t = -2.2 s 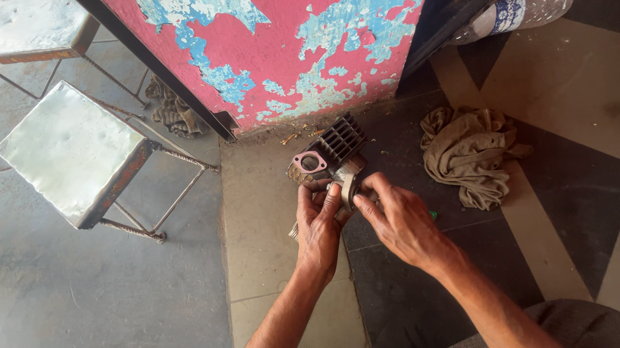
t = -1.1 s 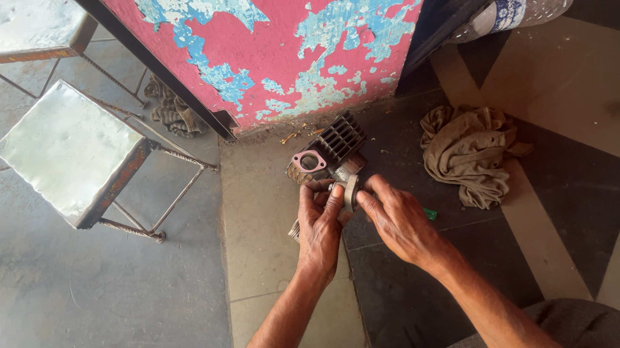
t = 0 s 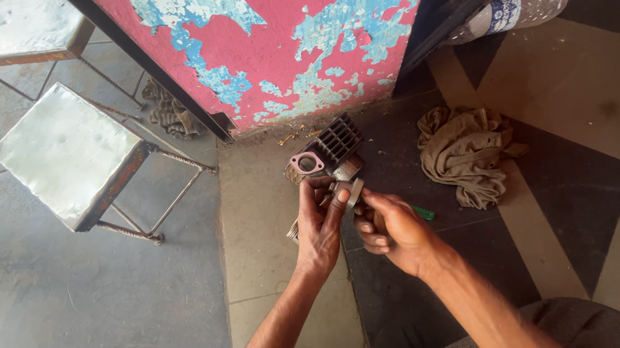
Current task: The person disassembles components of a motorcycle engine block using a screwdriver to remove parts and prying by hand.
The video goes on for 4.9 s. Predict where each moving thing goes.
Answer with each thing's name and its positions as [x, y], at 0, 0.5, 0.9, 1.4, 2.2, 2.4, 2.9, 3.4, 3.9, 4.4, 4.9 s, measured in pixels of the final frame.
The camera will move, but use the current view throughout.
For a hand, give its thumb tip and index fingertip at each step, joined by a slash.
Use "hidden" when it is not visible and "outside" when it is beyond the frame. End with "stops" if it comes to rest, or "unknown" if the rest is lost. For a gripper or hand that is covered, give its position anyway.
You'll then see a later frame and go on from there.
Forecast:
small metal chain tensioner: [350, 193] [345, 193] [347, 191] [339, 189] [314, 182] [311, 179] [338, 180] [320, 174] [269, 192] [282, 148] [282, 148]
green-handled screwdriver: [422, 213] [422, 213] [422, 213] [422, 213] [422, 213] [422, 213] [389, 220] [387, 218] [402, 214] [412, 226] [412, 226]
flat metal scraper blade: hidden hidden hidden [365, 196] [365, 196] [365, 196] [365, 196] [365, 196] [365, 196] [365, 196] [370, 210]
left hand: [342, 191]/[334, 183] [333, 187]/[332, 184] [340, 189]/[332, 180] [326, 185]/[328, 182] [307, 173]/[306, 169] [306, 173]/[305, 169] [349, 197]/[330, 170] [331, 178]/[310, 157] [267, 183]/[266, 185] [301, 201]/[287, 193] [303, 221]/[295, 212]
right hand: [366, 190]/[360, 212] [357, 197]/[364, 203] [363, 192]/[358, 211] [393, 172]/[399, 171] [447, 179]/[454, 151] [406, 198]/[410, 176] [410, 211]/[419, 205] [405, 215]/[411, 207] [413, 214]/[414, 199] [371, 210]/[378, 194] [379, 212]/[382, 202]

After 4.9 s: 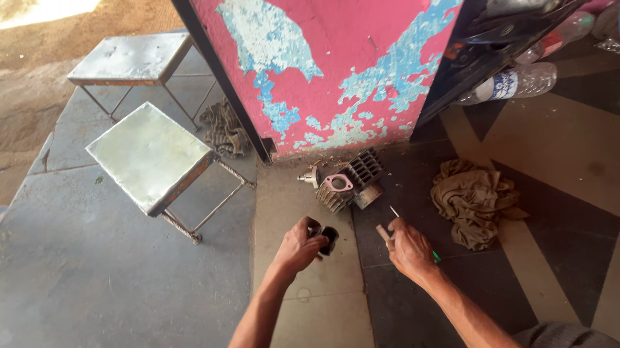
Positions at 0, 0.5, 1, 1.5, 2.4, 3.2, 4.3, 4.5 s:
finned engine cylinder block: [351, 181] [351, 181] [342, 182] [350, 196] [368, 208] [368, 208] [379, 207] [381, 210]
metal piston: [325, 240] [346, 230] [334, 248] [323, 241] [330, 241] [334, 250] stops
flat metal scraper blade: [384, 234] [400, 224] [372, 146] [383, 167] [404, 208] [428, 203] [409, 168] [408, 170]
left hand: [324, 237]/[317, 230] [339, 220]/[352, 226] [335, 233]/[341, 237] [324, 226]/[326, 229] [329, 230]/[325, 223] [332, 241]/[321, 220] [346, 230]/[334, 196] [350, 232]/[335, 196]
right hand: [389, 239]/[393, 231] [406, 235]/[401, 222] [363, 164]/[373, 146] [371, 216]/[366, 174] [394, 229]/[398, 212] [413, 212]/[421, 200] [396, 209]/[404, 175] [397, 209]/[405, 176]

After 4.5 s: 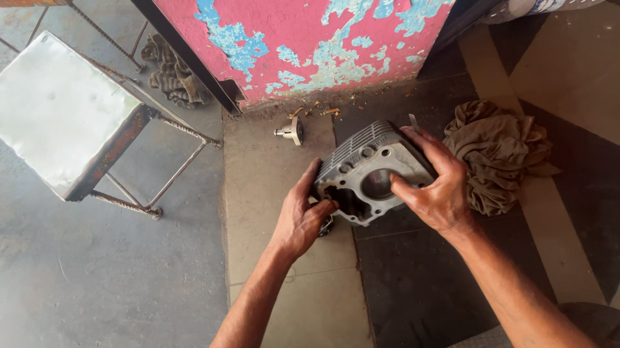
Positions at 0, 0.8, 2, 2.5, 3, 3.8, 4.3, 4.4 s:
finned engine cylinder block: [373, 174] [357, 170] [369, 134] [328, 151] [335, 160] [326, 156] stops
flat metal scraper blade: [414, 123] [340, 128] [413, 112] [389, 172] [369, 187] [341, 192] hidden hidden
left hand: [333, 202]/[315, 155] [346, 197]/[317, 135] [362, 120]/[354, 111] [324, 159]/[292, 115] [348, 175]/[307, 124] [341, 166]/[303, 121] [336, 158]/[294, 117] [336, 158]/[292, 118]
right hand: [394, 173]/[406, 128] [368, 173]/[348, 130] [388, 159]/[405, 119] [403, 181]/[391, 171] [380, 194]/[371, 184] [350, 194]/[345, 185] [342, 191]/[339, 186] [342, 188]/[339, 186]

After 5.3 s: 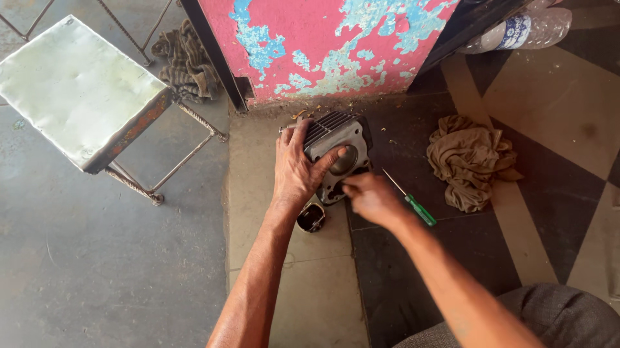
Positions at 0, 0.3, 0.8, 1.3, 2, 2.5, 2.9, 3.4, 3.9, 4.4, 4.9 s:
flat metal scraper blade: hidden [384, 171] [366, 179] [363, 177] [358, 181] [358, 185] [359, 180] [361, 181] [364, 181] [360, 187] [356, 193]
right hand: [344, 185]/[340, 180] [397, 176]/[388, 172] [375, 192]/[368, 182] [372, 188]/[364, 182] [377, 194]/[359, 180] [368, 192]/[362, 186] [374, 188]/[364, 182] [369, 187]/[364, 179] [376, 193]/[370, 185] [368, 189]/[363, 183] [361, 201]/[352, 189]

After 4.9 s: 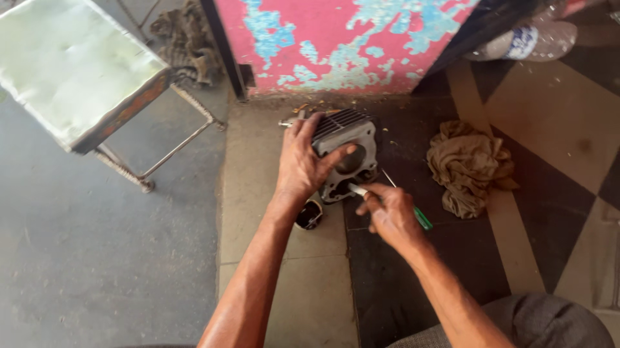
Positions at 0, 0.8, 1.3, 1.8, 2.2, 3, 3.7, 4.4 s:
flat metal scraper blade: [359, 190] hidden hidden [344, 195] [386, 204] [366, 195] [363, 189] [408, 167]
left hand: [353, 150]/[318, 112] [353, 150]/[324, 118] [351, 148]/[321, 116] [351, 150]/[322, 118] [346, 148]/[316, 119] [345, 141]/[312, 118] [329, 131]/[309, 126] [349, 143]/[306, 118]
right hand: [364, 199]/[355, 187] [344, 198]/[348, 200] [344, 198]/[343, 191] [353, 204]/[342, 196] [397, 206]/[392, 208] [378, 198]/[370, 201] [375, 193]/[367, 194] [416, 172]/[411, 174]

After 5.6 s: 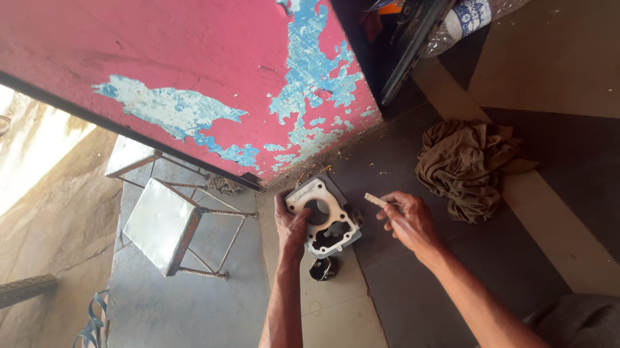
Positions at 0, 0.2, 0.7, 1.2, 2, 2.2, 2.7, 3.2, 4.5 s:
flat metal scraper blade: [378, 201] [370, 203] [372, 206] [368, 216] [358, 220] [346, 217] [348, 235] [350, 239] [351, 240]
left hand: [308, 210]/[294, 192] [307, 211]/[295, 194] [306, 212]/[292, 194] [304, 213]/[292, 193] [309, 198]/[297, 179] [312, 199]/[298, 179] [309, 202]/[295, 183] [303, 207]/[290, 187] [302, 208]/[288, 192]
right hand: [386, 206]/[378, 204] [381, 208]/[375, 207] [381, 210]/[379, 212] [377, 216]/[372, 217] [367, 220]/[367, 218] [355, 220]/[350, 212] [360, 235]/[357, 235] [359, 239]/[357, 239] [362, 242]/[360, 242]

